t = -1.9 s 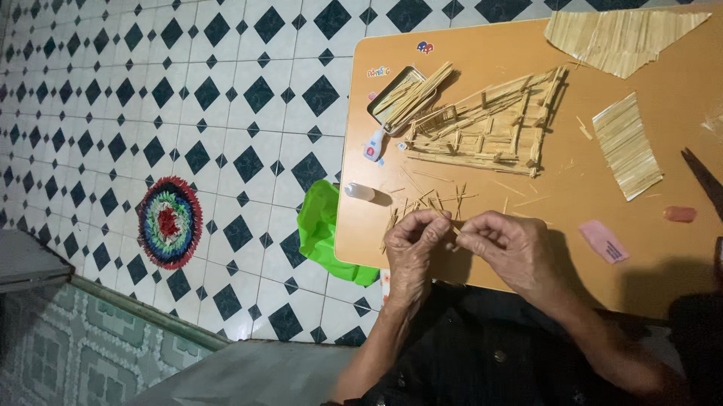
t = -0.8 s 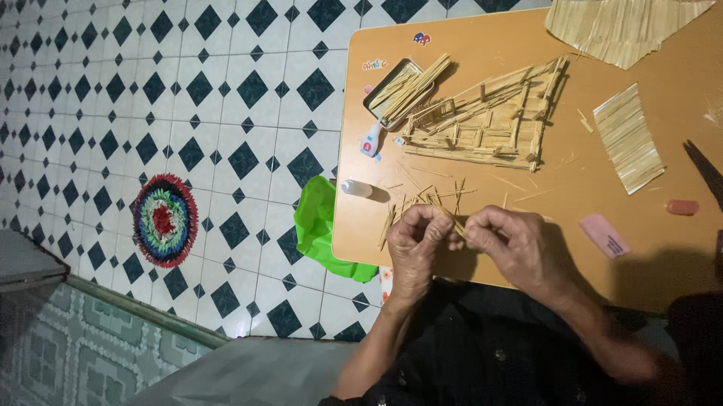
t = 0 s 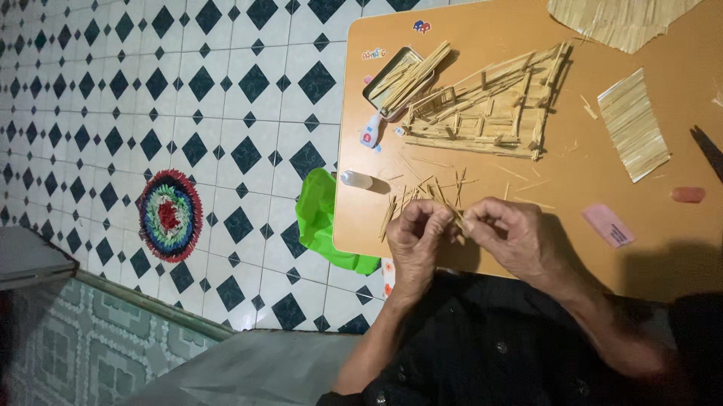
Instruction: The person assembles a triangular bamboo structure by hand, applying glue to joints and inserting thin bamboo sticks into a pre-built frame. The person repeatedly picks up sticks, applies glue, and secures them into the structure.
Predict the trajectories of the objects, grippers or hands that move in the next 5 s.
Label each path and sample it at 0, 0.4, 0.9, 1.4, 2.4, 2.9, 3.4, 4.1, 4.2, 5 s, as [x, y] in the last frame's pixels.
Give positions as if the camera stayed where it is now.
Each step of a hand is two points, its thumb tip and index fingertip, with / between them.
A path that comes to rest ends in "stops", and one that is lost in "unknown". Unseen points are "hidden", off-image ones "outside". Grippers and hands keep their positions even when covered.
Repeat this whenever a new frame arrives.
thin bamboo stick: [456, 217] [460, 218] [446, 235] [411, 202] [444, 203] [445, 202] [442, 209] [416, 222] [411, 220] [403, 215]
left hand: [453, 207]/[450, 213] [460, 215]/[456, 218] [438, 219]/[431, 223] [411, 201]/[403, 202] [440, 197]/[438, 197] [440, 195]/[438, 196] [438, 199]/[434, 200] [406, 208]/[406, 213] [399, 209]/[400, 213] [394, 203]/[393, 208]
right hand: [468, 226]/[472, 230] [472, 232]/[482, 235] [480, 217]/[487, 224] [471, 208]/[480, 211] [446, 216]/[447, 212] [451, 210]/[453, 207] [450, 216]/[447, 213] [420, 171]/[423, 173] [410, 173]/[421, 169] [413, 168]/[422, 171]

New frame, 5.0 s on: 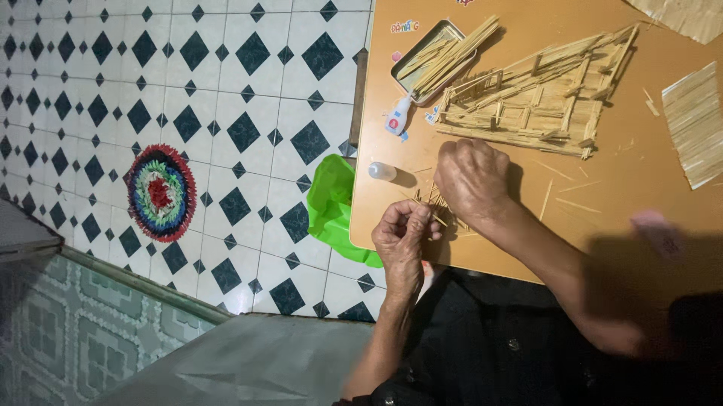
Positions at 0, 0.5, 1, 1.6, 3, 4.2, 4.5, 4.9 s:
thin bamboo stick: [436, 218] [409, 217] [409, 219] [453, 217] [454, 204] [443, 199] stops
left hand: [427, 204]/[425, 208] [397, 208]/[397, 212] [402, 210]/[402, 213] [456, 214]/[450, 214] [451, 192]/[448, 191] [438, 191]/[436, 189] [434, 193]/[430, 190] [441, 192]/[437, 188]
right hand: [444, 164]/[454, 167] [458, 161]/[466, 173] [453, 206]/[465, 208] [459, 205]/[462, 210] [477, 192]/[476, 192] [496, 209]/[507, 215] [516, 195]/[521, 207] [490, 224]/[503, 239]

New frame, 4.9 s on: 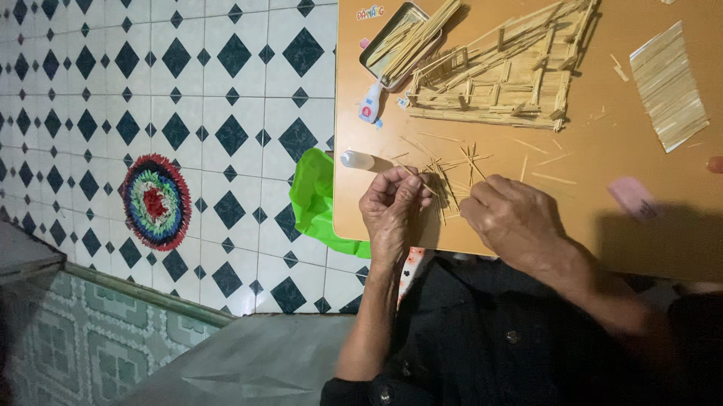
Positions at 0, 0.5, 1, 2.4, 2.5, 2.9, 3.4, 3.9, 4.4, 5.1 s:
thin bamboo stick: [421, 184] [422, 186] [425, 185] [490, 112] [493, 110] [496, 104] [494, 103] [491, 102] stops
left hand: [417, 175]/[413, 172] [417, 178]/[415, 176] [423, 177]/[421, 174] [489, 123]/[484, 120] [487, 120]/[481, 120] [489, 113]/[484, 115] [492, 111]/[487, 113] stops
right hand: [468, 203]/[482, 217] [468, 205]/[476, 215] [479, 212]/[486, 214] [514, 79]/[516, 91] [514, 70]/[515, 77] [524, 77]/[528, 85] [523, 80]/[520, 88] [513, 84]/[510, 90] [512, 86]/[510, 94] [506, 82]/[503, 89]

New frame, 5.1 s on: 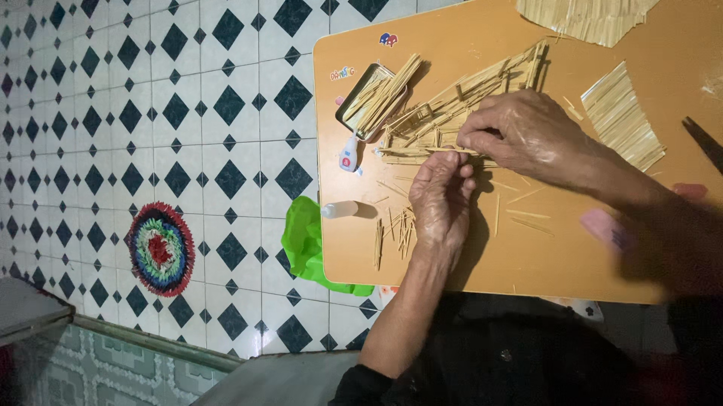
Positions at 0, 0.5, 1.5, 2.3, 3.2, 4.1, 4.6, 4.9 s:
small translucent glue bottle: [339, 210] [339, 210] [339, 210] [337, 216] [502, 187] [440, 129] [434, 130] [434, 133]
left hand: [455, 157]/[452, 158] [459, 157]/[452, 158] [378, 251]/[369, 245] [352, 222]/[338, 219] [504, 236]/[492, 211] [508, 254]/[512, 240] [501, 250]/[505, 239] [501, 250]/[506, 236]
right hand: [465, 136]/[464, 139] [465, 137]/[464, 144] [511, 173]/[499, 161] [442, 277]/[441, 278] [496, 187]/[499, 157] [463, 81]/[469, 103] [452, 87]/[459, 95] [449, 91]/[460, 103]

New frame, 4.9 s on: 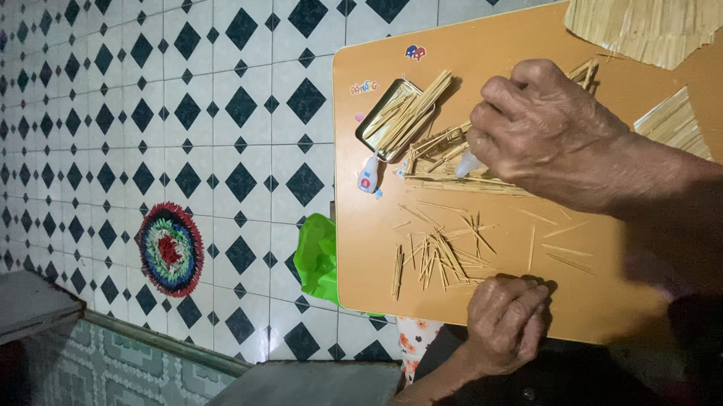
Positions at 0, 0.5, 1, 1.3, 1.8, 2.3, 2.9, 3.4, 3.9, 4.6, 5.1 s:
left hand: [542, 301]/[549, 287] [536, 299]/[547, 285] [537, 296]/[546, 283] [538, 299]/[544, 285] [537, 295]/[547, 283] [530, 300]/[544, 285] [506, 298]/[518, 284] [379, 173]/[386, 166] [378, 163]/[386, 159] [375, 164]/[381, 160] [369, 166]/[378, 162]
right hand: [489, 120]/[501, 134] [484, 123]/[501, 130] [494, 119]/[509, 123] [489, 124]/[502, 127] [483, 117]/[501, 126] [487, 118]/[504, 134] [481, 119]/[500, 133] [486, 106]/[506, 123] [479, 107]/[501, 121] [492, 101]/[504, 113] [488, 106]/[503, 116]

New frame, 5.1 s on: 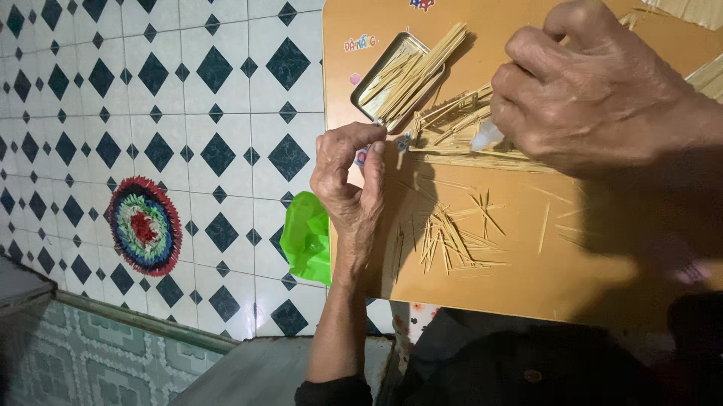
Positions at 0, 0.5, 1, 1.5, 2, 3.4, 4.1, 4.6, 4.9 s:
small translucent glue bottle: [487, 135] [486, 135] [492, 137] [497, 133] [533, 153] [600, 156] [599, 154] [602, 152] [612, 151]
left hand: [373, 141]/[384, 138] [373, 141]/[380, 136] [375, 141]/[382, 136] [374, 145]/[382, 142] [375, 172]/[384, 163] [586, 282]/[597, 261] [586, 284]/[599, 264] stops
right hand: [521, 69]/[536, 83] [517, 73]/[530, 93] [526, 62]/[543, 95] [535, 61]/[548, 85] [542, 152]/[527, 100] [661, 106]/[659, 129] [655, 95]/[664, 127] [673, 80]/[671, 128] [682, 88]/[676, 125]

